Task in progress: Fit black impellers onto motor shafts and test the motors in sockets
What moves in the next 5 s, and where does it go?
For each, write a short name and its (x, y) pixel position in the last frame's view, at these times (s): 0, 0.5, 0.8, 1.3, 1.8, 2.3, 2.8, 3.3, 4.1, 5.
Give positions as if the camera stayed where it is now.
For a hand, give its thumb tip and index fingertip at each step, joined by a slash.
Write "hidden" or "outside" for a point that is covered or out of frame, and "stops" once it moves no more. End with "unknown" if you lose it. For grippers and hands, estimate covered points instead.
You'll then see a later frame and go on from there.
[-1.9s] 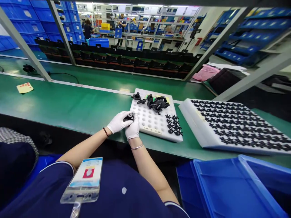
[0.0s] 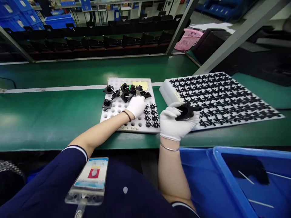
black pump cover with shaft: (185, 111) (180, 118) (165, 119) (130, 118) (125, 122) (125, 123) (123, 123) (115, 126) (111, 125) (115, 115)
black impeller: hidden hidden (129, 108) (111, 121) (110, 125) (108, 125) (106, 126) hidden hidden hidden
black pump cover with shaft: hidden hidden (129, 101) (129, 101) (129, 101) (129, 101) (129, 101) (129, 101) (129, 101) (136, 96)
left hand: (142, 105)/(143, 107) (144, 104)/(145, 104) (130, 104)/(128, 103) (110, 121)/(112, 119) (105, 123)/(107, 123) (104, 126)/(103, 113) (105, 128)/(101, 112) (108, 135)/(109, 122) (113, 134)/(110, 116) (113, 121)/(114, 111)
right hand: (197, 111)/(188, 105) (191, 117)/(179, 109) (173, 115)/(163, 109) (134, 114)/(125, 112) (125, 124)/(121, 115) (118, 128)/(122, 115) (118, 127)/(120, 116) (115, 124)/(111, 120) unknown

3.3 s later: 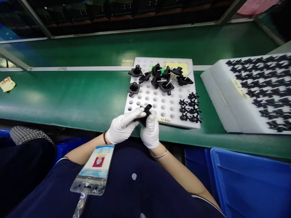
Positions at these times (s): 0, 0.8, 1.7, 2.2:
black pump cover with shaft: (145, 116) (137, 114) (139, 102) (137, 102)
black pump cover with shaft: (166, 87) (166, 87) (171, 81) (254, 103)
left hand: (138, 124)/(140, 110) (140, 124)/(139, 103) (137, 109)/(139, 97) (177, 103)/(176, 102)

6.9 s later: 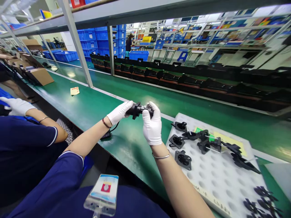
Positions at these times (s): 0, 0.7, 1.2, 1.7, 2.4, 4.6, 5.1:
black pump motor with cable: (131, 110) (148, 94) (154, 87) (138, 91) (172, 107) stops
black pump cover with shaft: (204, 145) (204, 145) (204, 145) (204, 145) outside hidden (225, 185)
right hand: (145, 109)/(148, 102) (155, 82)/(154, 83) (189, 109)/(191, 109) (229, 135)/(227, 133) (279, 185)/outside unknown

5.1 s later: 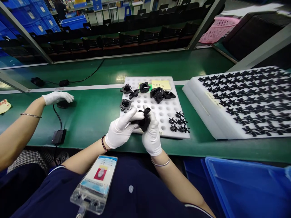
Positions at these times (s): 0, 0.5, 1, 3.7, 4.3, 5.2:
black pump cover with shaft: (145, 120) (149, 114) (150, 112) hidden hidden hidden
black impeller: (135, 121) (143, 114) (149, 108) hidden hidden hidden
black pump motor with cable: (64, 104) (64, 104) (63, 99) (93, 69) stops
black pump cover with shaft: (169, 95) (169, 95) (169, 95) (169, 92) (229, 118) (234, 123)
left hand: (137, 125)/(136, 108) (113, 121)/(121, 108) (73, 95)/(65, 92) (125, 68)/(122, 61) (170, 121)/(168, 122) (141, 129)/(140, 129)
right hand: (151, 118)/(142, 106) (157, 105)/(144, 108) (157, 103)/(145, 106) (169, 99)/(166, 92) (240, 126)/(242, 110) (250, 118)/(238, 110)

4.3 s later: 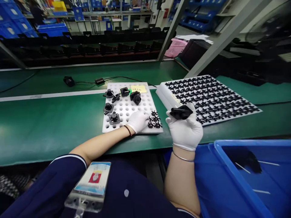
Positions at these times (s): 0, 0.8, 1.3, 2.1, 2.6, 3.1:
black pump cover with shaft: (181, 113) (184, 115) (139, 133) (127, 128) (131, 124) (135, 120)
black impeller: hidden (124, 133) (123, 130) (119, 129) (127, 121) (134, 116)
left hand: (148, 120)/(146, 122) (122, 129)/(122, 130) (118, 128)/(119, 127) (121, 131)/(117, 121) (119, 131)/(119, 118) (94, 121)/(95, 115)
right hand: (187, 117)/(189, 106) (191, 111)/(185, 106) (141, 124)/(135, 119) (134, 121)/(124, 118) (136, 116)/(127, 117) (142, 112)/(131, 113)

